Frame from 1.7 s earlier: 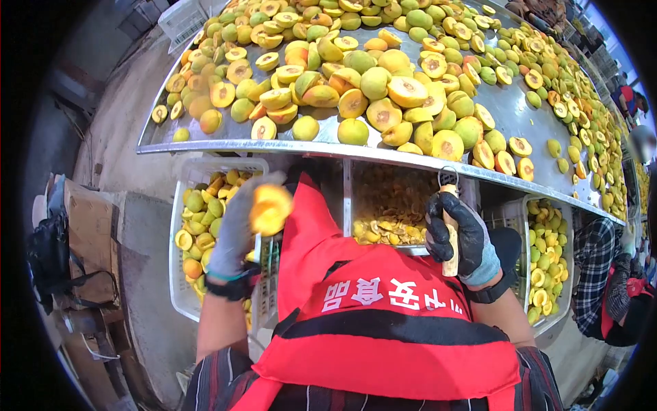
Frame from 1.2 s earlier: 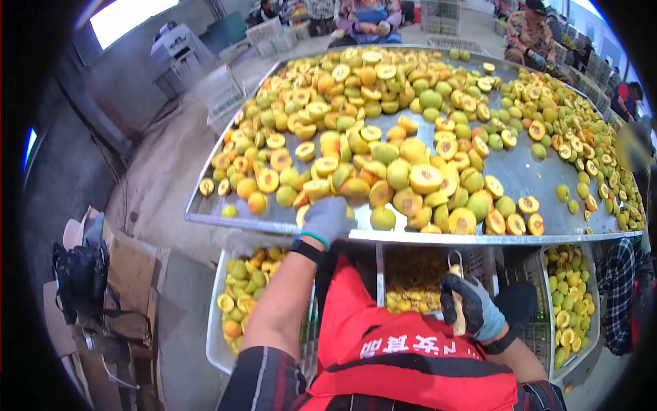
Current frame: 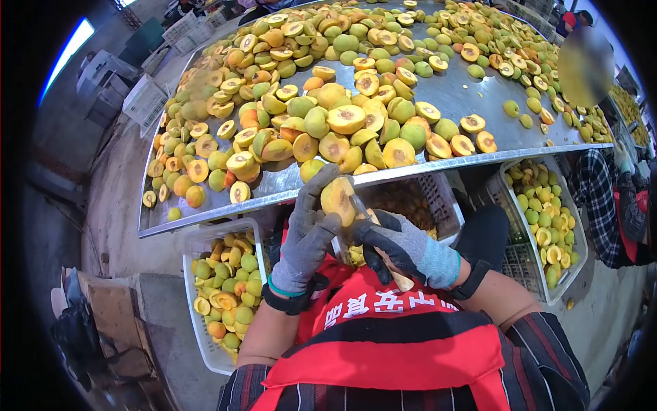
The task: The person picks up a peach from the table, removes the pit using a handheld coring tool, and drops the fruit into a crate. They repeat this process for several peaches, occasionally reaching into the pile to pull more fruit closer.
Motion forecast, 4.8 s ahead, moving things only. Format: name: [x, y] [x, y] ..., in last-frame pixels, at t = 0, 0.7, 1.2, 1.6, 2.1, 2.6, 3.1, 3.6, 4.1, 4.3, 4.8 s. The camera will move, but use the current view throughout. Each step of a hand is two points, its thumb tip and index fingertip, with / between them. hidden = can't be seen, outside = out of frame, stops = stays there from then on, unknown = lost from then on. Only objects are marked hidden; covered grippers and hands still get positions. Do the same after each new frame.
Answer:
wooden-handled coring tool: [378, 236] [385, 237] [364, 228] [363, 240] [365, 236] [372, 244] [369, 249] [380, 247] [413, 236] stops
yellow peach half: [338, 200] [353, 206] [345, 216] [356, 221] [356, 217] [361, 210] [358, 215] [363, 205] [329, 205] [259, 259] hidden
left hand: [333, 217]/[330, 171] [358, 230]/[341, 179] [324, 199]/[346, 185] [348, 199]/[363, 199] [334, 194]/[362, 195] [348, 191]/[368, 193] [333, 186]/[372, 195] [337, 176]/[375, 184] [290, 189]/[335, 184] [247, 245]/[257, 239] [247, 190]/[237, 187]
right hand: [358, 229]/[358, 241] [367, 225]/[366, 242] [357, 241]/[363, 231] [354, 254]/[358, 243] [353, 250]/[353, 245] [353, 251]/[363, 266] [354, 253]/[360, 268] [366, 244]/[373, 260] [411, 219]/[402, 236] [405, 224]/[398, 220] [416, 204]/[402, 233]

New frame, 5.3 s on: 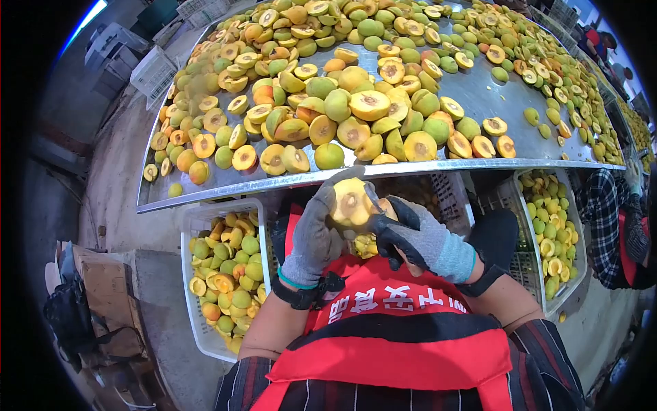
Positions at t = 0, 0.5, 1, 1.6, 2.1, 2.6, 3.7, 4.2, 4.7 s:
wooden-handled coring tool: [392, 220] [386, 226] [378, 228] [412, 215] [379, 221] [370, 222] [383, 231] [386, 234] [390, 237]
yellow peach half: [351, 202] [355, 207] [355, 206] [339, 197] [343, 212] [346, 214] [369, 210] [361, 206] [366, 204]
left hand: [330, 188]/[351, 172] [336, 210]/[348, 178] [342, 196]/[354, 178] [313, 195]/[340, 175] [322, 203]/[352, 189] [330, 207]/[353, 186] [369, 197]/[377, 194] [375, 197]/[381, 198] [382, 200]/[383, 196]
right hand: [374, 222]/[372, 226] [371, 226]/[372, 238] [360, 237]/[360, 240] [398, 201]/[396, 215] [366, 235]/[373, 218] [360, 238]/[365, 218] [365, 249]/[369, 252] stops

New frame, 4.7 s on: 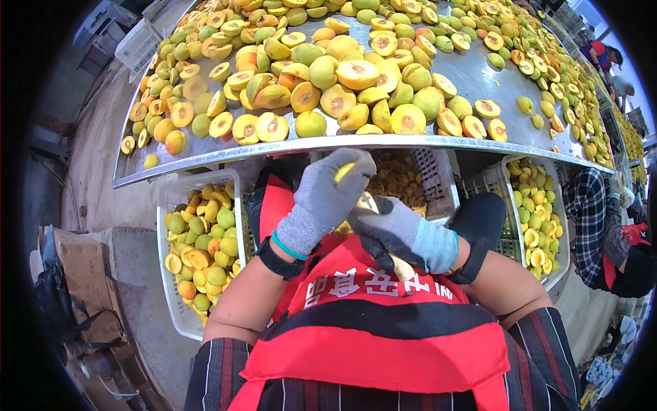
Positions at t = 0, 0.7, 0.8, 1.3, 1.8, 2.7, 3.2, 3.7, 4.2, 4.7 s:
wooden-handled coring tool: [373, 211] [379, 212] [379, 212] [386, 215] [387, 209] [409, 205] [416, 208] [377, 189] [370, 196] [355, 206]
yellow peach half: [348, 174] [360, 181] [361, 178] [369, 170] [374, 171] [221, 227] hidden hidden hidden hidden
yellow peach half: [272, 127] [272, 127] [272, 127] [272, 127] [272, 127] [272, 127] [282, 123] [335, 172] [331, 184] [334, 189]
left hand: [366, 170]/[366, 167] [360, 155]/[376, 163] [353, 154]/[371, 158] [358, 145]/[372, 146] [374, 156]/[384, 149] [213, 212]/[218, 205] [280, 131]/[271, 116] [330, 169]/[333, 141] [322, 188]/[329, 149] [309, 185]/[330, 157]
right hand: [350, 222]/[352, 225] [359, 217]/[360, 234] [359, 209]/[362, 223] [369, 196]/[372, 214] [380, 202]/[386, 216] [407, 183]/[398, 204] [422, 176]/[402, 203] [360, 191]/[362, 198] [353, 199]/[358, 210] [336, 215]/[345, 216]

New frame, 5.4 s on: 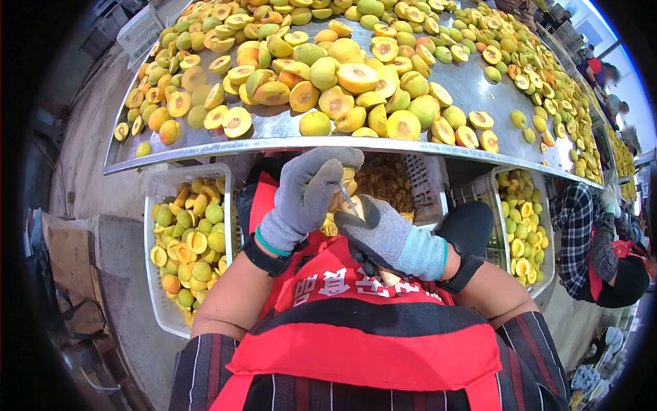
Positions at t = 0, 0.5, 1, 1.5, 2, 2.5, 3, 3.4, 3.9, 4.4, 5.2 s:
wooden-handled coring tool: [356, 211] [356, 212] [362, 220] [357, 223] [371, 217] [397, 201] [398, 210] [397, 200] [375, 194] [352, 191] [343, 200]
yellow peach half: [345, 185] [345, 182] [347, 178] [349, 181] [355, 172] [281, 172] hidden hidden hidden hidden hidden
yellow peach half: [236, 122] [236, 122] [236, 122] [236, 122] [236, 122] [236, 122] [237, 122] [283, 121] [335, 166] [323, 176] [330, 187]
left hand: [337, 165]/[351, 158] [341, 158]/[360, 164] [345, 155]/[364, 158] [345, 164]/[362, 162] [346, 150]/[367, 142] [247, 155]/[277, 142] [230, 127]/[215, 110] [289, 134]/[284, 112] [319, 182]/[333, 152] [290, 160]/[325, 147] [315, 174]/[330, 162]
right hand: [335, 222]/[341, 224] [336, 224]/[339, 221] [346, 211]/[342, 227] [340, 216]/[339, 229] [363, 198]/[355, 212] [388, 187]/[377, 199] [409, 175]/[382, 202] [391, 176]/[381, 187] [348, 187]/[352, 183] [336, 203]/[353, 189] [336, 212]/[346, 197]

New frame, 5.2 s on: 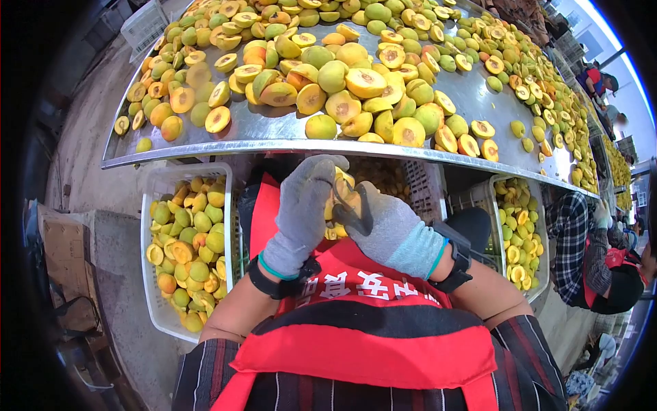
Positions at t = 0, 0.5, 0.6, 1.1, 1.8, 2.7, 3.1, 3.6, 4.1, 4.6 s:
wooden-handled coring tool: [352, 204] [362, 210] [371, 211] [401, 213] [422, 224] [410, 217] [411, 214] [409, 214] [414, 214] [413, 217]
yellow peach half: [339, 191] [356, 185] [368, 187] [399, 192] [407, 182] [394, 193] [403, 190] [402, 191] [406, 188] [409, 190]
left hand: [326, 177]/[341, 166] [351, 163]/[361, 163] [366, 167]/[374, 168] [411, 175]/[403, 178] [427, 175]/[421, 171] [407, 175]/[403, 180] [415, 174]/[411, 172] [412, 175]/[409, 176] [416, 176]/[413, 176] [417, 174]/[418, 175]
right hand: [345, 216]/[355, 202] [342, 219]/[349, 210] [352, 220]/[358, 215] [388, 214]/[390, 210] [409, 219]/[408, 229] [399, 219]/[396, 229] [401, 221]/[401, 228] stops

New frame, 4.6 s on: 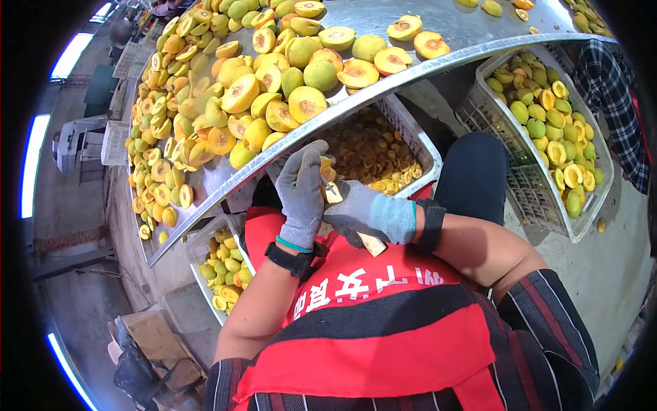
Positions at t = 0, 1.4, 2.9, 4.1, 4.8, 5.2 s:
wooden-handled coring tool: [338, 200] [344, 208] [267, 248] [296, 216] [250, 221] [244, 212]
yellow peach half: [325, 171] [324, 174] [258, 203] hidden hidden hidden
green-yellow peach half: [243, 155] [243, 155] [243, 155] [243, 155] [208, 181] [230, 199]
left hand: [314, 153]/[325, 148] [320, 154]/[333, 153] [228, 193]/[257, 172] [201, 188]/[196, 182] [176, 201]/[190, 178] [188, 214]/[208, 187]
right hand: [320, 215]/[329, 219] [322, 214]/[335, 217] [252, 251]/[261, 256] [279, 222]/[290, 216] [234, 233]/[249, 218] [233, 233]/[249, 208]

